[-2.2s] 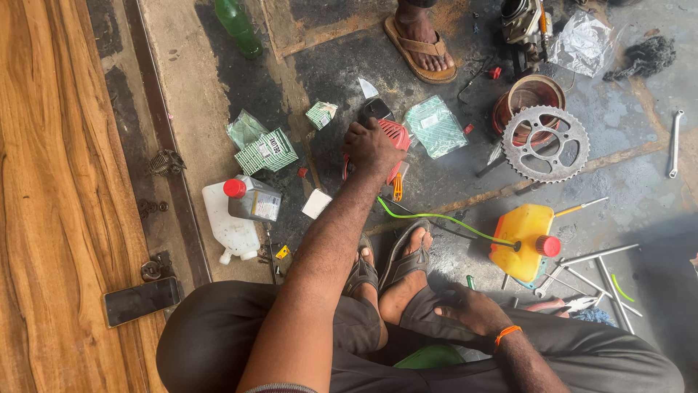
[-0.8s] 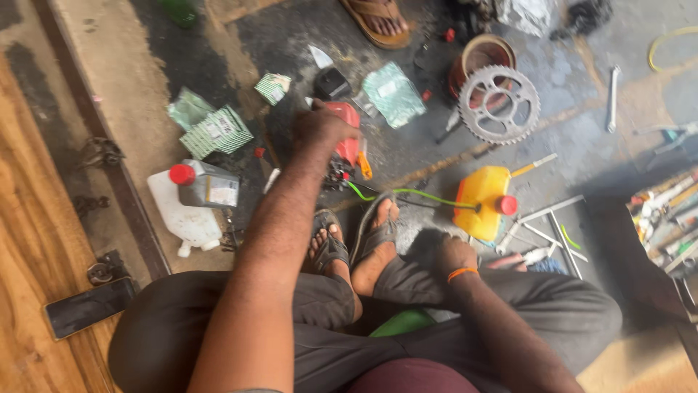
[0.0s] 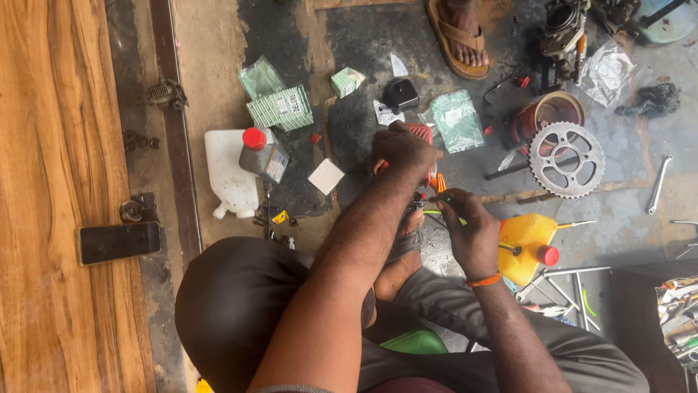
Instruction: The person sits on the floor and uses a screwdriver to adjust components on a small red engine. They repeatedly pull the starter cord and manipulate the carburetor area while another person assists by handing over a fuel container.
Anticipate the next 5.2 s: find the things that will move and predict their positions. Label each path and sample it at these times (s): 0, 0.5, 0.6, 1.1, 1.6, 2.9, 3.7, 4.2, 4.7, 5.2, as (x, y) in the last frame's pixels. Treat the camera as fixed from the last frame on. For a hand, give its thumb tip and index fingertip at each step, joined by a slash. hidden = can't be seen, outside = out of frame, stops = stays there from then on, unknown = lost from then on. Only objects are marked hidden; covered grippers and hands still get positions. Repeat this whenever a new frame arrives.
small red engine: (412, 158) (416, 155) (416, 155) (417, 154) (416, 155) (415, 156) (417, 157) (417, 159) (419, 161) (420, 173)
green-handled screwdriver: (438, 199) (433, 191) (430, 191) hidden hidden hidden hidden hidden (456, 204) (429, 239)
left hand: (441, 153)/(384, 127) (443, 157)/(389, 127) (444, 156)/(389, 127) (445, 157)/(391, 127) (445, 157)/(390, 128) (443, 157)/(392, 126) (445, 160)/(394, 129) (443, 163)/(395, 131) (442, 167)/(401, 127) (441, 179)/(417, 125)
right hand: (440, 205)/(449, 193) (431, 198)/(442, 188) (430, 200)/(438, 188) (424, 200)/(429, 187) (422, 202)/(427, 193) (419, 201)/(427, 186) (419, 202)/(425, 190) (417, 203)/(427, 195) (464, 207)/(469, 201) (439, 246)/(431, 247)

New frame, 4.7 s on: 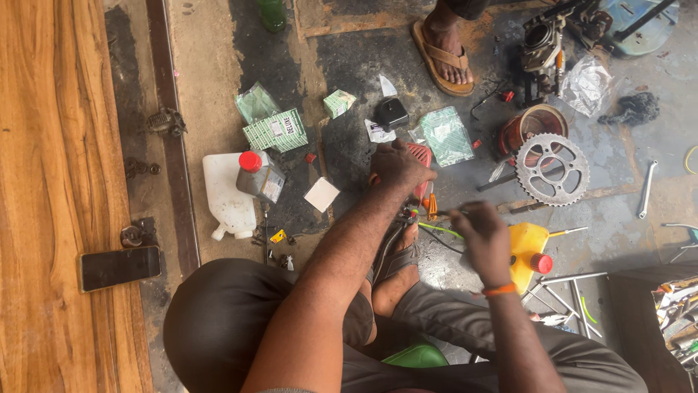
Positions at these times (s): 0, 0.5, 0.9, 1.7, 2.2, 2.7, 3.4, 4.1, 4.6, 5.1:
green-handled screwdriver: (447, 214) (425, 250) (416, 233) (414, 229) (407, 229) stops
left hand: (433, 179)/(391, 143) (433, 190)/(406, 140) (431, 191)/(406, 140) (430, 188)/(405, 138) stops
right hand: (455, 216)/(459, 211) (435, 257)/(428, 258) (424, 239)/(416, 244) (416, 234)/(418, 230) (412, 231)/(408, 244) (414, 233)/(414, 237) (414, 232)/(411, 241) (412, 236)/(416, 230) stops

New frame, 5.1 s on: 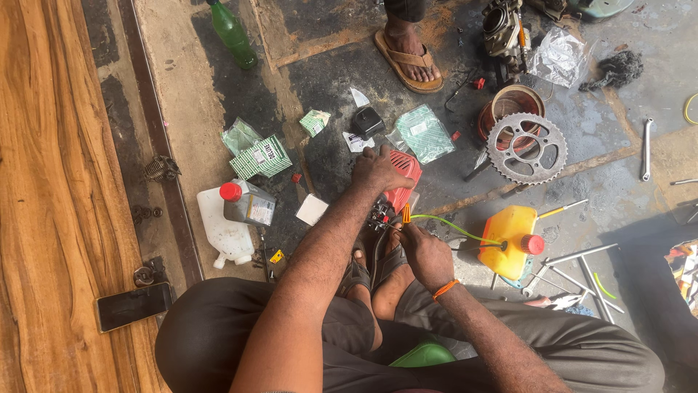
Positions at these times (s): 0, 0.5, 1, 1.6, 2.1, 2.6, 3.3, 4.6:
small red engine: (394, 186) (394, 185) (394, 185) (392, 184) (391, 183) (397, 177) (368, 179) (370, 182)
green-handled screwdriver: (397, 228) (397, 229) (401, 233) (445, 285) hidden hidden hidden hidden
left hand: (413, 187)/(382, 147) (412, 187)/(382, 146) (414, 187)/(381, 147) (410, 183)/(378, 142) (411, 180)/(375, 139) (419, 170)/(378, 132) (388, 171)/(343, 139) (391, 176)/(350, 145)
right hand: (398, 236)/(406, 228) (397, 236)/(406, 229) (406, 243)/(413, 236) (437, 297)/(439, 279) (435, 320)/(441, 284) (450, 316)/(457, 292) (431, 286)/(444, 273) (441, 291)/(442, 285)

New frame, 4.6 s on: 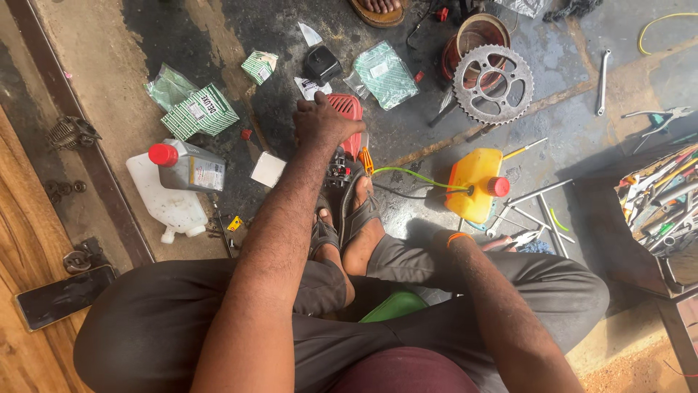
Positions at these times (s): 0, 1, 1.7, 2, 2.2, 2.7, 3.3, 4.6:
green-handled screwdriver: hidden (402, 212) (414, 255) (405, 237) hidden hidden hidden hidden
left hand: (363, 128)/(314, 94) (366, 127)/(319, 91) (368, 125)/(318, 95) (363, 114)/(312, 84) (362, 116)/(313, 84) (364, 128)/(320, 85) (361, 126)/(320, 82) (333, 163)/(313, 172)
right hand: (415, 243)/(415, 237) (387, 212)/(399, 207) (398, 274)/(413, 270) (418, 243)/(421, 239) (427, 238)/(430, 239) (381, 159)/(384, 152) (363, 144)/(353, 146) (359, 147)/(349, 148)

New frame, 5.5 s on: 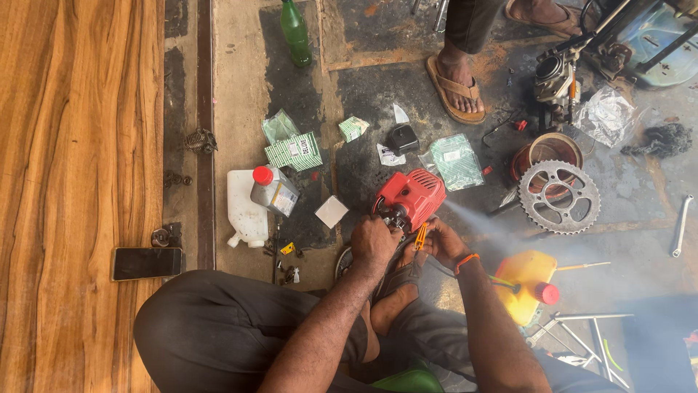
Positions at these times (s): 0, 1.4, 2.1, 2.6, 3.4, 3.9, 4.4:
small red engine: (409, 201) (415, 202) (418, 200) (418, 198) (414, 192) (391, 195) (397, 194)
left hand: (398, 227)/(376, 228) (440, 189)/(402, 151) (433, 209)/(408, 166) (437, 202)/(402, 167) (436, 194)/(399, 161) (409, 192)/(374, 157) (417, 191)/(377, 155)
right hand: (428, 224)/(419, 224) (427, 223)/(417, 221) (440, 240)/(435, 231) (432, 362)/(451, 321) (433, 364)/(452, 327) (435, 367)/(448, 327) (434, 367)/(447, 324)

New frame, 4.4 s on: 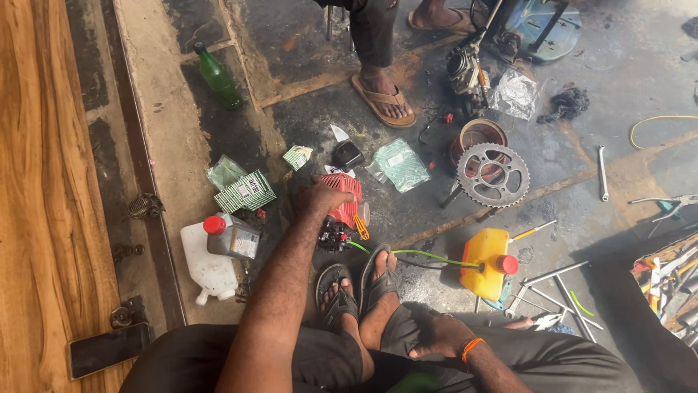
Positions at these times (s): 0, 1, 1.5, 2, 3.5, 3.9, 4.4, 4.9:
right hand: (413, 359)/(416, 315) (407, 360)/(407, 309) (410, 360)/(417, 320) (409, 357)/(411, 314) (406, 357)/(409, 311) (405, 359)/(407, 313) (402, 359)/(403, 307) (402, 360)/(401, 305)

